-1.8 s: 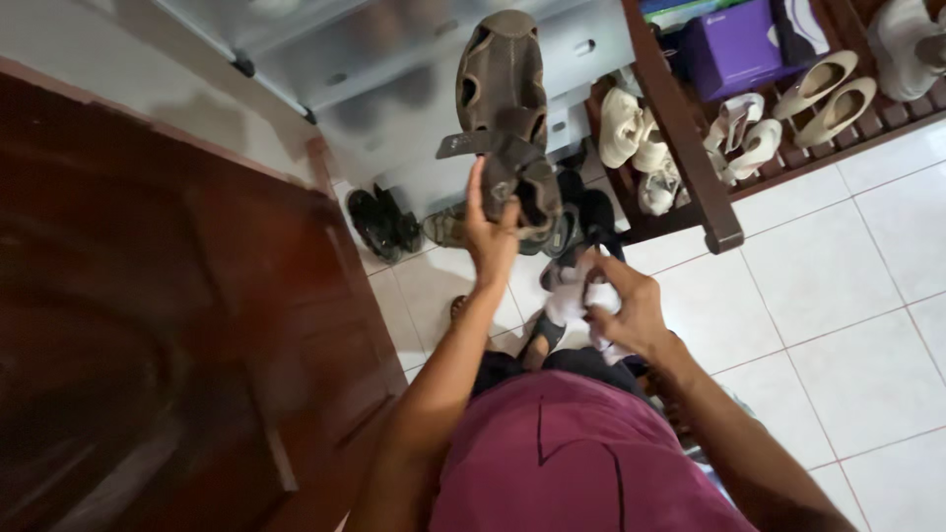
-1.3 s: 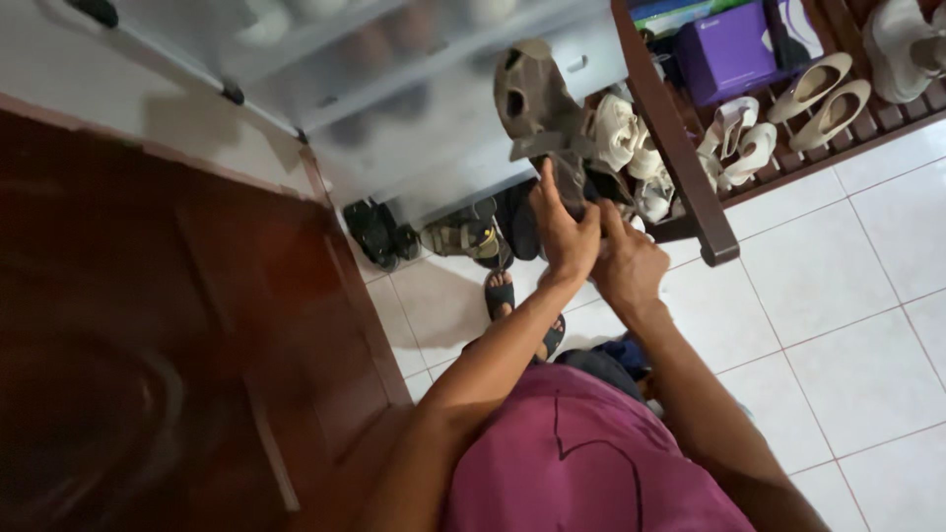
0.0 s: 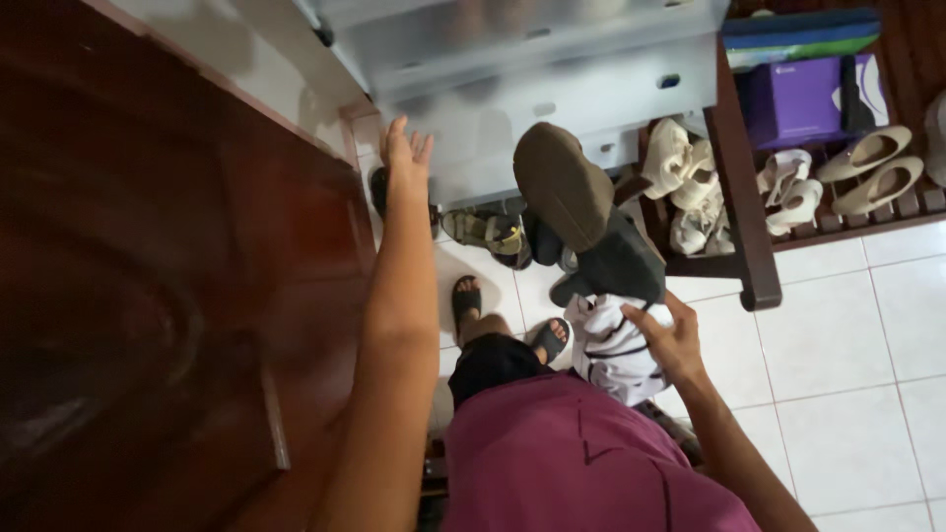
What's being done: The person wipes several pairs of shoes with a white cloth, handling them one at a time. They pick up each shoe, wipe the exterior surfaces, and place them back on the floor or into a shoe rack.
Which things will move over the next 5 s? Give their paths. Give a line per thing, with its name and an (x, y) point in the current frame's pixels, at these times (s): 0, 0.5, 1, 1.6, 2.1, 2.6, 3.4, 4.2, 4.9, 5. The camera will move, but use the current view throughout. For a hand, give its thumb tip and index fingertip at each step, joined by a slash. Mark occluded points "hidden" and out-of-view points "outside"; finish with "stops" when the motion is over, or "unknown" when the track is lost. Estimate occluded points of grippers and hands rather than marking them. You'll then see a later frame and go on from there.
brown closed-toe sandal: (588, 214) (571, 226) (549, 212) (500, 85) (438, 60) hidden hidden hidden hidden hidden
brown closed-toe sandal: hidden hidden hidden hidden hidden hidden (550, 223) (550, 223) (532, 268) (563, 251)
white cloth with dark stripes: (618, 347) (598, 350) (573, 334) (492, 186) (430, 140) (436, 152) (539, 301) (522, 291) (529, 339) (550, 335)
translucent plastic shoe rack flap: (540, 44) (540, 44) (540, 44) outside outside (608, 9) (636, 68) stops
left hand: (402, 118)/(394, 119) (430, 116)/(415, 113) (462, 101)/(459, 106) (437, 2)/(440, 12) outside/(398, 11) (409, 38)/(409, 42) (483, 283)/(480, 282) (493, 270)/(484, 259) (499, 286)/(491, 271) (515, 288)/(510, 269)
right hand: (627, 308)/(631, 294) (604, 316)/(608, 301) (584, 308)/(587, 282) (491, 152)/(506, 129) (420, 89)/(441, 64) (425, 107)/(443, 100) (547, 292)/(564, 292) (519, 291)/(535, 290) (527, 344)/(538, 339) (551, 343)/(556, 337)

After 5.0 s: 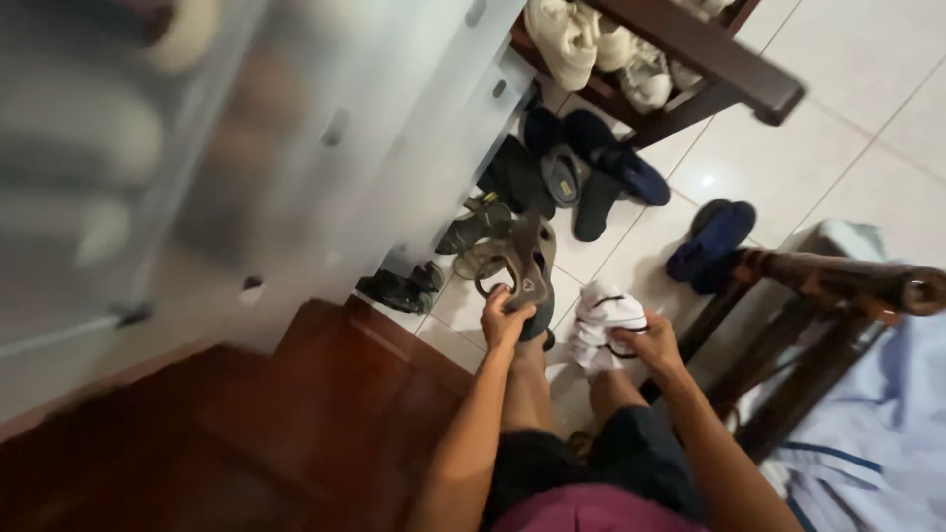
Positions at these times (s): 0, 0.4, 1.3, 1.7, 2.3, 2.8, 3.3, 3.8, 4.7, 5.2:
brown closed-toe sandal: (526, 270) (625, 351) (858, 323) outside outside (884, 352) (788, 223) (657, 149) (473, 261) (501, 276)
white cloth with dark stripes: (606, 325) (648, 309) outside outside (751, 324) outside outside (846, 90) (615, 280) (672, 379)
left hand: (533, 309)/(513, 294) (591, 409)/(586, 413) (617, 363)/(570, 324) (643, 418)/(606, 368) (633, 414)/(631, 370) (664, 347)/(615, 304) (610, 315)/(563, 280) (564, 280)/(560, 253) (512, 326)/(563, 315) (509, 326)/(472, 317)
right hand: (614, 335)/(615, 320) (634, 307)/(631, 278) outside outside (746, 419)/(720, 405) (944, 125)/(893, 118) outside (774, 176)/(776, 140) (633, 291)/(594, 256) (687, 386)/(643, 341)

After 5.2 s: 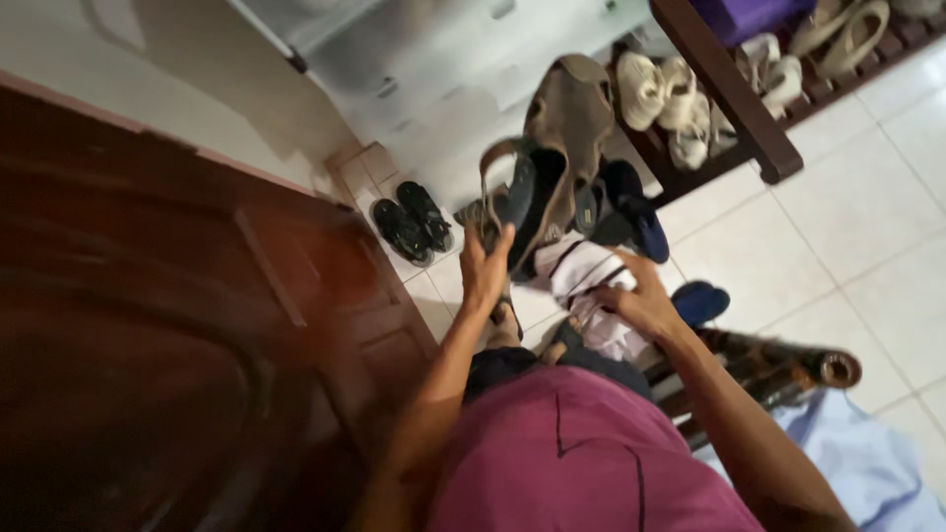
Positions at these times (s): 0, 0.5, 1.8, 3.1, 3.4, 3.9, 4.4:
brown closed-toe sandal: (547, 160) (517, 241) (480, 173) (506, 118) (518, 149) (469, 158) (448, 198)
white cloth with dark stripes: (591, 288) (550, 320) (527, 249) (542, 221) (553, 221) (544, 216) hidden
translucent plastic shoe rack flap: (488, 22) (488, 22) (488, 22) (479, 28) (513, 31) (513, 31) (593, 18)
left hand: (511, 224)/(486, 214) (465, 307)/(449, 295) (507, 220)/(470, 213) (375, 79)/(378, 73) (486, 151)/(448, 119) (457, 170)/(428, 145) (453, 260)/(423, 236)
right hand: (598, 294)/(586, 260) (539, 308)/(526, 285) (505, 249)/(507, 215) (533, 198)/(539, 160) (549, 212)/(546, 170) (551, 201)/(545, 152) (456, 142)/(452, 141)

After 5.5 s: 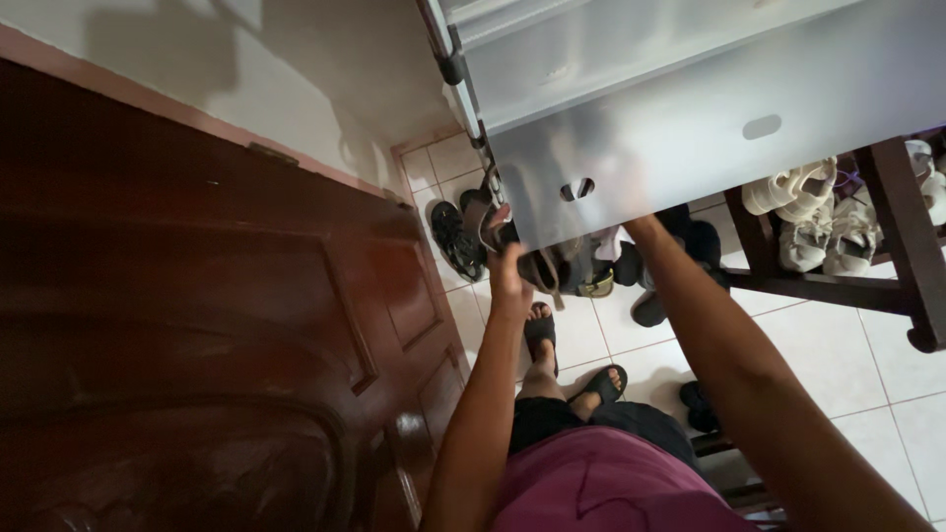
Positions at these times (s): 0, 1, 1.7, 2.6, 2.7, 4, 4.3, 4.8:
brown closed-toe sandal: (529, 222) (549, 180) (578, 144) (603, 139) (599, 143) (575, 160) (538, 247) (514, 305)
white cloth with dark stripes: (609, 244) (632, 216) hidden hidden (662, 231) (625, 239) hidden hidden
translucent plastic shoe rack flap: (732, 111) (729, 102) (743, 94) (763, 105) (769, 113) (755, 105) (753, 113) (770, 142)
left hand: (520, 251)/(508, 218) (595, 221)/(543, 194) (587, 174)/(535, 136) (595, 166)/(550, 115) (587, 159)/(549, 113) (589, 201)/(570, 178) (563, 318)/(558, 304) (520, 404)/(502, 390)
right hand: (584, 168)/(579, 162) (583, 156)/(582, 148) (592, 162)/(591, 153) (610, 180)/(611, 170) (601, 188)/(602, 187) (617, 163)/(617, 150) (604, 179)/(603, 171) (551, 187)/(553, 177)

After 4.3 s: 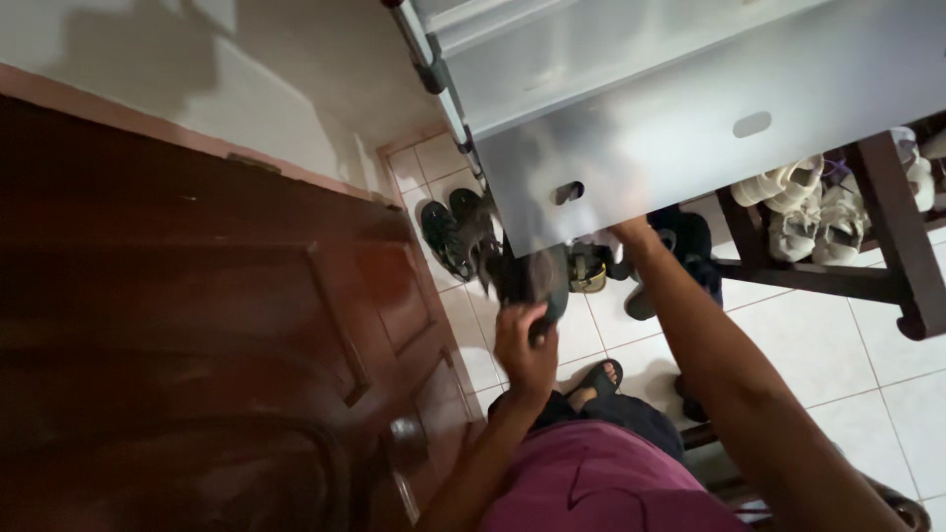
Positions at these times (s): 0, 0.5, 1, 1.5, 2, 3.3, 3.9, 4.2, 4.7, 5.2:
brown closed-toe sandal: (520, 251) (497, 311) (479, 320) (608, 299) (801, 278) (838, 237) (840, 224) (907, 99) outside outside
white cloth with dark stripes: hidden hidden hidden (648, 384) (814, 393) outside (892, 374) (844, 278) (833, 63) (818, 13)
translucent plastic shoe rack flap: (724, 108) (749, 127) (743, 115) (551, 77) stops
translucent plastic shoe rack flap: hidden hidden hidden hidden (616, 1) (541, 20) (599, 40) outside outside outside
left hand: (550, 321)/(542, 307) (508, 411)/(488, 398) (473, 430)/(466, 417) (585, 378)/(598, 360) (786, 360)/(801, 331) (537, 60)/(530, 65) (587, 63)/(605, 68) outside outside outside
right hand: (587, 179)/(586, 171) (535, 189)/(537, 180) (536, 189)/(539, 178) (626, 364)/(623, 305) (746, 356)/(779, 330) (850, 391)/(894, 362) (876, 367)/(907, 343) (891, 278)/(945, 243) (873, 6)/outside outside

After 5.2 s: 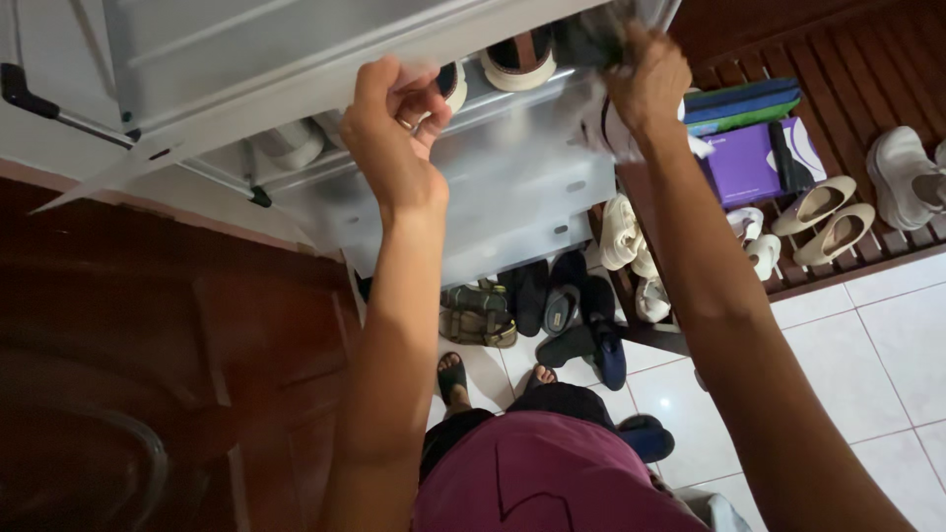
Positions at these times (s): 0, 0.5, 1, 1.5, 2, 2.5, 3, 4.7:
white cloth with dark stripes: (621, 126) (630, 111) (584, 200) (564, 270) (518, 250) (504, 221) (497, 267) (430, 359)
translucent plastic shoe rack flap: (399, 52) (411, 72) (428, 112) (428, 112) (428, 112) (428, 112) (428, 112) hidden
left hand: (387, 64)/(415, 80) (412, 105)/(432, 116) (423, 158)/(420, 151) (440, 119)/(441, 120) (438, 232)/(443, 237) (362, 219)/(367, 218) (361, 259)/(361, 255) (394, 330)/(394, 328)
right hand: (596, 71)/(620, 19) (619, 36)/(628, 25) (586, 148)/(610, 113) (550, 223)/(554, 206) (525, 187)/(518, 188) (514, 167)/(510, 173) (507, 217)/(502, 217) (456, 324)/(445, 328)

